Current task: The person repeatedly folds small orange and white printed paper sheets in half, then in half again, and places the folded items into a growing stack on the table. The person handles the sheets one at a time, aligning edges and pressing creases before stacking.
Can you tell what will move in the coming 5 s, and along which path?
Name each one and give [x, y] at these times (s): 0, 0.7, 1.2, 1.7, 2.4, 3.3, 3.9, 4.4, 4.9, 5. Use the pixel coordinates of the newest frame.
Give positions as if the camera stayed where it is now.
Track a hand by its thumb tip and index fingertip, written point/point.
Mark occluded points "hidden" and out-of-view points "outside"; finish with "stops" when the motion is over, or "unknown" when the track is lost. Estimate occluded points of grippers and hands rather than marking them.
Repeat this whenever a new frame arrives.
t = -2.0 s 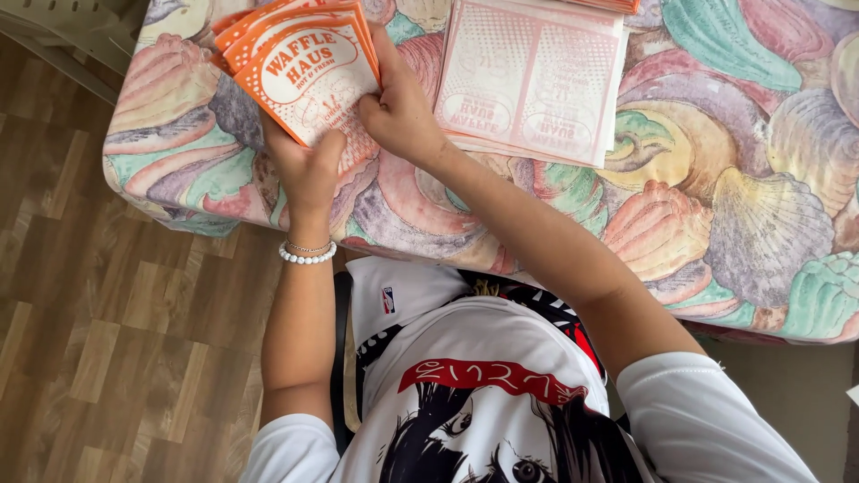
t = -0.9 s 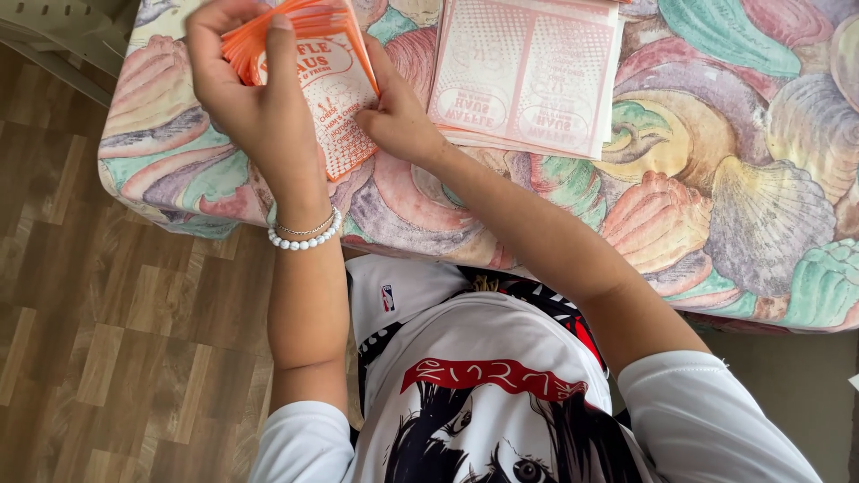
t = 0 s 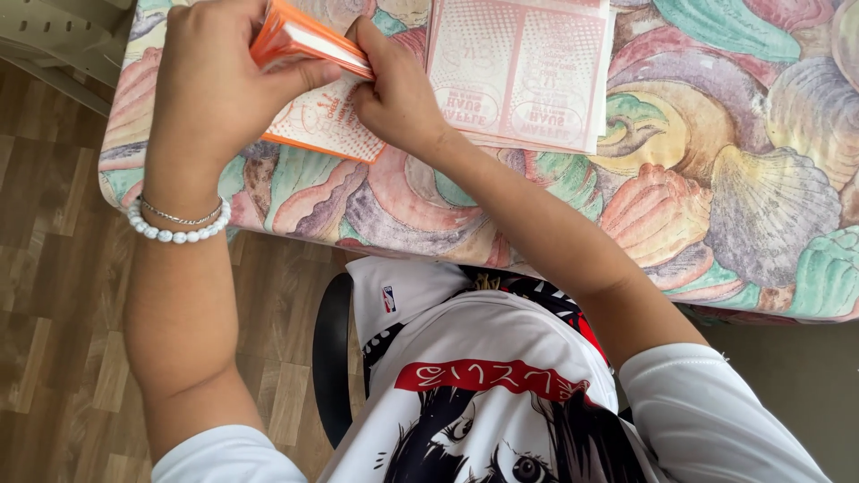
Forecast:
stack of folded orange and white Waffle Haus wrappers: [319, 87] [311, 113] [317, 113] [329, 109] [342, 108] [334, 128] [334, 149] [310, 59] stops
left hand: [342, 65]/[278, 66] [272, 131]/[243, 107] [302, 137]/[290, 116] [309, 138]/[289, 127] [335, 120]/[284, 104] [340, 120]/[290, 121] [331, 110]/[283, 124] [338, 99]/[307, 55] [350, 127]/[349, 108] [350, 128]/[350, 108]
right hand: [378, 91]/[360, 66] [350, 117]/[363, 76] [355, 123]/[366, 79] [356, 119]/[368, 79] [356, 126]/[352, 51] [341, 96]/[318, 72] [340, 103]/[328, 101] [354, 39]/[371, 59] [357, 45]/[368, 65] [358, 48]/[371, 61]

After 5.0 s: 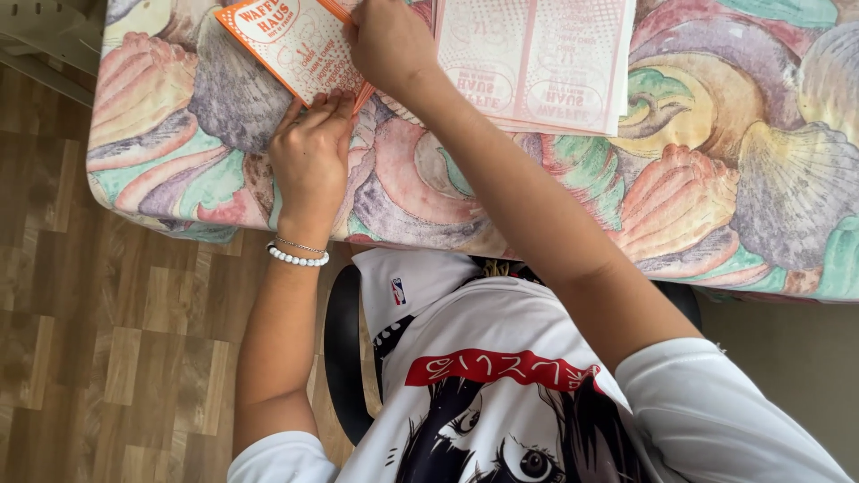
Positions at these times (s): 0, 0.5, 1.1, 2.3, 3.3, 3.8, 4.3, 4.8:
stack of folded orange and white Waffle Haus wrappers: [301, 48] [314, 42] [298, 20] stops
thin bunch of white sheets with orange print: [529, 51] [529, 51] [529, 51] [529, 51] [558, 20] [568, 33] [584, 10] [589, 22]
left hand: [354, 118]/[353, 97] [331, 118]/[338, 98] [256, 104]/[276, 85] outside [521, 111]/[521, 100] [534, 86]/[534, 85] [536, 94]/[532, 70] [529, 100]/[525, 101]
right hand: [356, 28]/[371, 42] [378, 47]/[387, 45] [326, 65]/[340, 77] [532, 134]/[529, 115] [633, 44]/[617, 54] [568, 94]/[558, 92] [630, 28]/outside [607, 50]/[612, 24]

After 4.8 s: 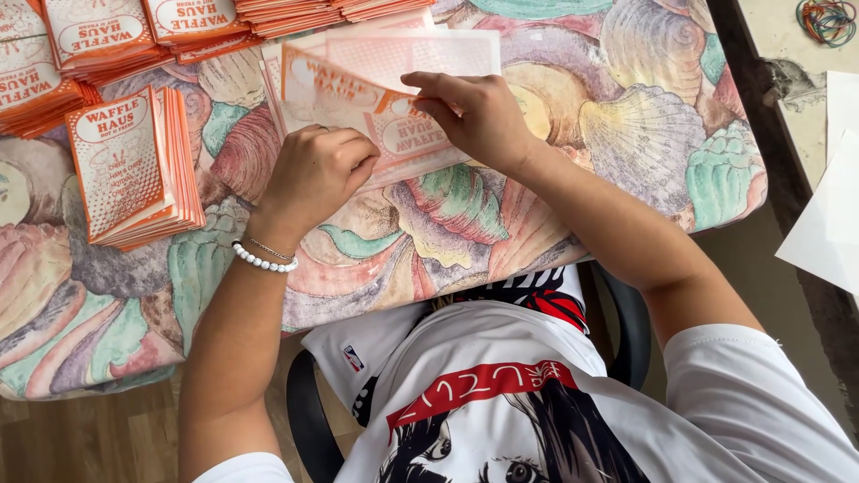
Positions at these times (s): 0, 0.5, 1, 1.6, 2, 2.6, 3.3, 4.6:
thin bunch of white sheets with orange print: [396, 81] [386, 84] [390, 89] [382, 90] [385, 111] [407, 244] [409, 212] [411, 196]
left hand: [377, 160]/[373, 162] [379, 194]/[380, 178] [387, 196]/[387, 166] [354, 168]/[367, 181] [375, 144]/[377, 148] [315, 240]/[318, 211] [329, 250]/[318, 201] [328, 233]/[317, 213]
right hand: [418, 100]/[409, 80] [413, 107]/[407, 92] [413, 109]/[407, 94] [413, 117]/[413, 98] [401, 150]/[393, 136] [444, 306]/[440, 297] [471, 182]/[514, 107] [493, 183]/[523, 134]

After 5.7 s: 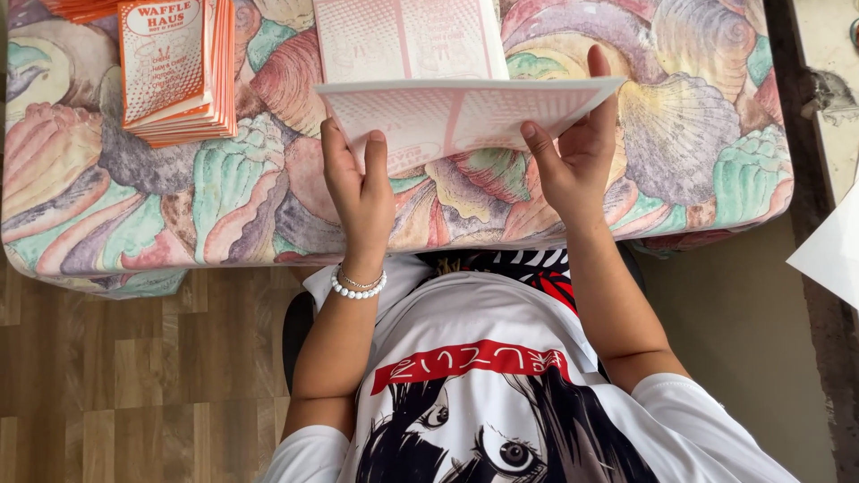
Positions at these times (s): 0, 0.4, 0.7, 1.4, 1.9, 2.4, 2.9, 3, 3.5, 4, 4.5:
thin bunch of white sheets with orange print: [456, 121] [459, 117] [459, 115] [463, 134] [462, 123] [454, 119] [469, 166] [488, 195] [484, 204] stops
left hand: [371, 134]/[365, 135] [368, 136]/[366, 133] [363, 139]/[365, 145] [352, 141]/[364, 152] [352, 142]/[362, 166] [353, 141]/[365, 163] [347, 169]/[352, 140] [364, 162]/[353, 114] [388, 151]/[405, 144] [388, 157]/[400, 156] [387, 159]/[389, 175]
right hand: [529, 126]/[597, 59] [531, 124]/[594, 59] [531, 121]/[591, 58] [525, 125]/[591, 59] [529, 122]/[620, 50] [458, 84]/[461, 51] [481, 96]/[481, 109] [477, 122]/[477, 130] [462, 138]/[461, 139] [465, 134]/[457, 139] [467, 145]/[478, 154]

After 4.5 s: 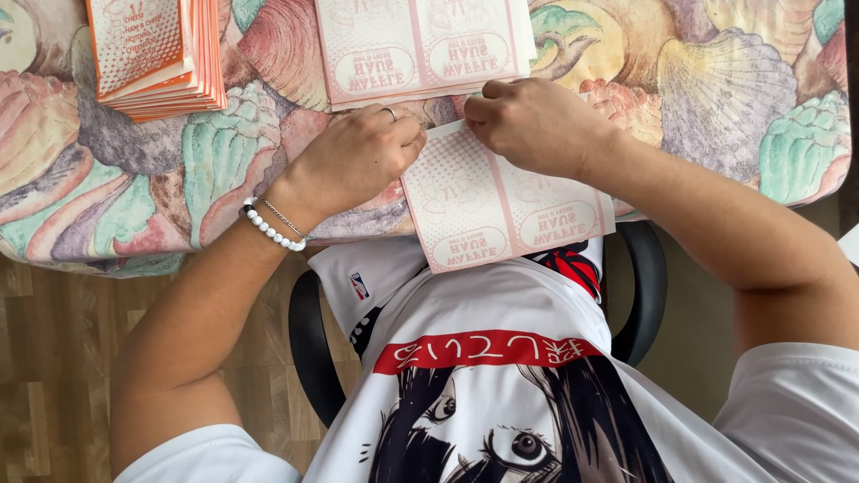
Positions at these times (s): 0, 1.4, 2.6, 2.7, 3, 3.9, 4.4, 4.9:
left hand: [394, 136]/[397, 155] [394, 153]/[417, 128] [442, 163]/[460, 107] [442, 163]/[461, 110] [443, 157]/[467, 115] [474, 150]/[511, 103] stops
right hand: [484, 119]/[495, 129] [470, 129]/[465, 127] [521, 107]/[521, 113] [520, 106]/[537, 112] [540, 97]/[542, 105] [549, 100]/[545, 96] [550, 107]/[525, 97] [587, 87]/[574, 90]

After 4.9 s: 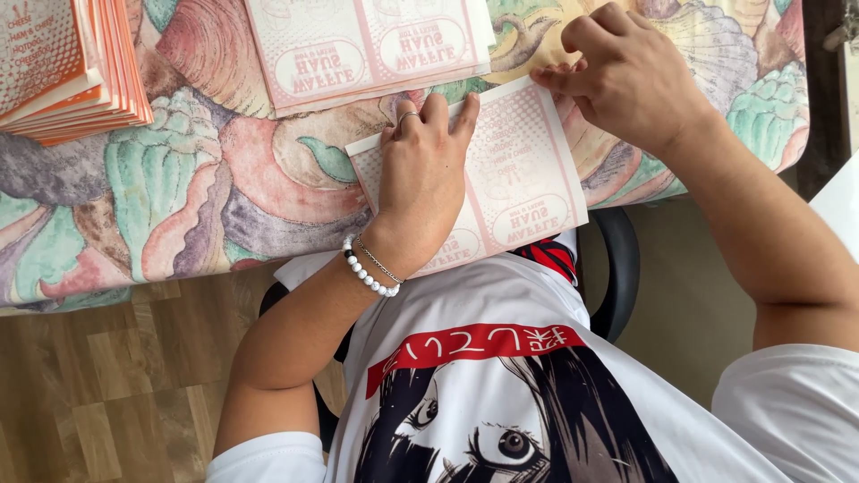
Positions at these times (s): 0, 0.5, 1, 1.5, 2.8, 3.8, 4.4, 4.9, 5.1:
thin bunch of white sheets with orange print: [468, 181] [473, 182] [471, 177] [470, 179] [470, 177] [487, 169] [470, 184] [476, 193] [477, 190]
left hand: [437, 149]/[468, 99] [460, 130]/[473, 117] [478, 108]/[483, 114] [479, 126]/[495, 84] [483, 124]/[500, 84] [506, 71]/[502, 72] [386, 123]/[379, 138] [371, 166]/[376, 146] [392, 172]/[386, 138]
right hand: [551, 74]/[537, 78] [565, 66]/[537, 61] [541, 66]/[517, 66] [527, 79]/[545, 89] [565, 75]/[533, 74] [546, 57]/[545, 13] [380, 89]/[383, 79] [381, 116]/[374, 116] [382, 115]/[373, 115]

